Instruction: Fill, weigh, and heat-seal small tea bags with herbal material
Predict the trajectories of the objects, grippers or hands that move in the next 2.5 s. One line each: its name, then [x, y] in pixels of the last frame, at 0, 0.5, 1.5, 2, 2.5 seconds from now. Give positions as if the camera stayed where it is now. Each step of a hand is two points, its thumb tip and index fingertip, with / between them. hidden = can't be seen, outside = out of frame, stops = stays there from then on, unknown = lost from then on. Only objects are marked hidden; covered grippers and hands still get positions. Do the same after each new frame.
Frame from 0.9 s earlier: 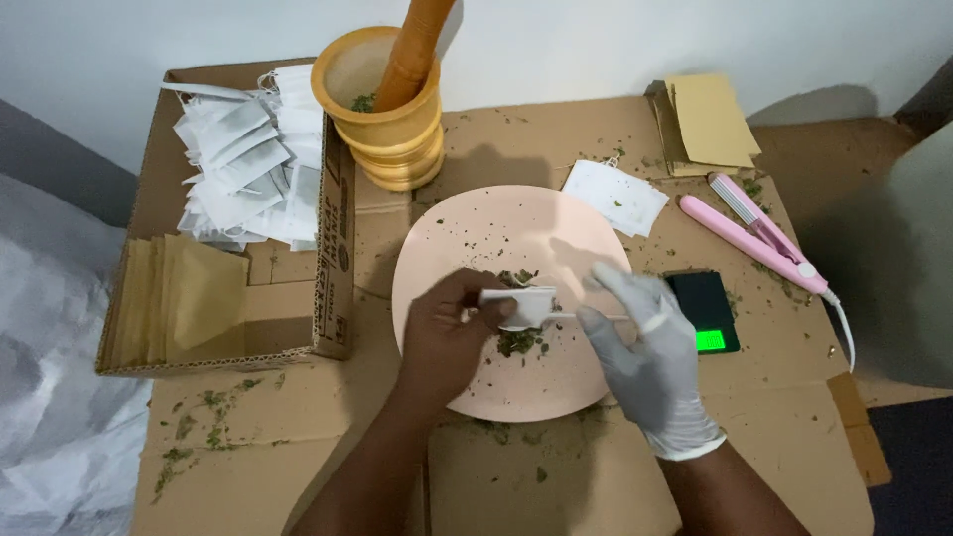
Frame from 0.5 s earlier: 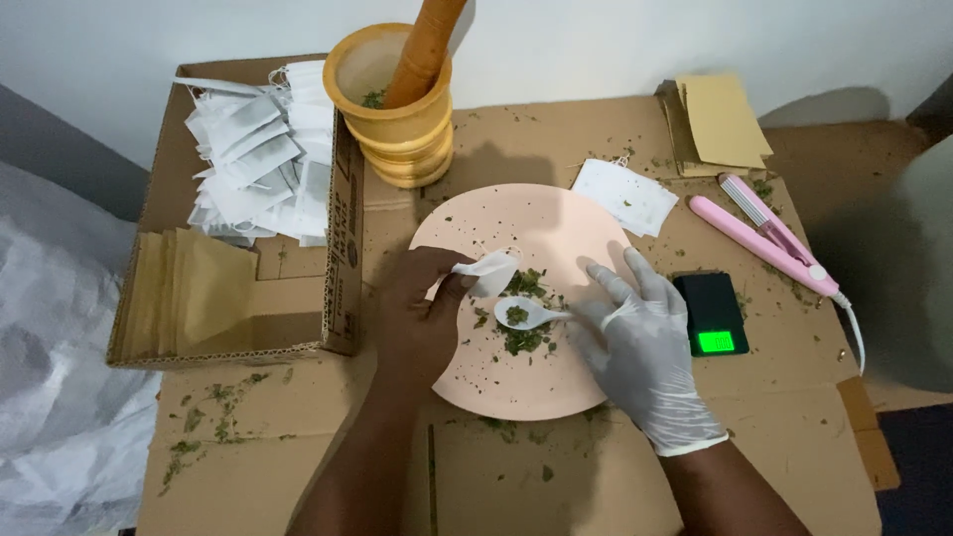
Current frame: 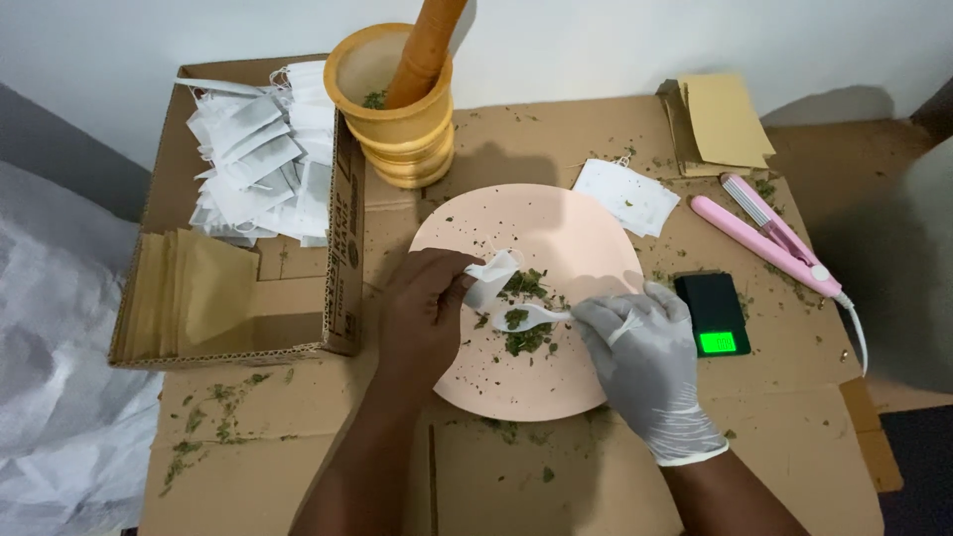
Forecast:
small white tea bag: [491, 280] [502, 288] [521, 295] [529, 299] [534, 302]
white plastic spoon: [539, 317] [571, 276] [582, 288] [588, 300] [593, 304]
left hand: [470, 271]/[481, 261] [472, 289]/[487, 271] [504, 311]/[496, 256] [503, 305]/[492, 258] [511, 306]/[504, 276]
right hand: [578, 318]/[575, 311] [630, 299]/[631, 296] [611, 308]/[612, 297] [610, 319]/[607, 308] [598, 322]/[590, 310]

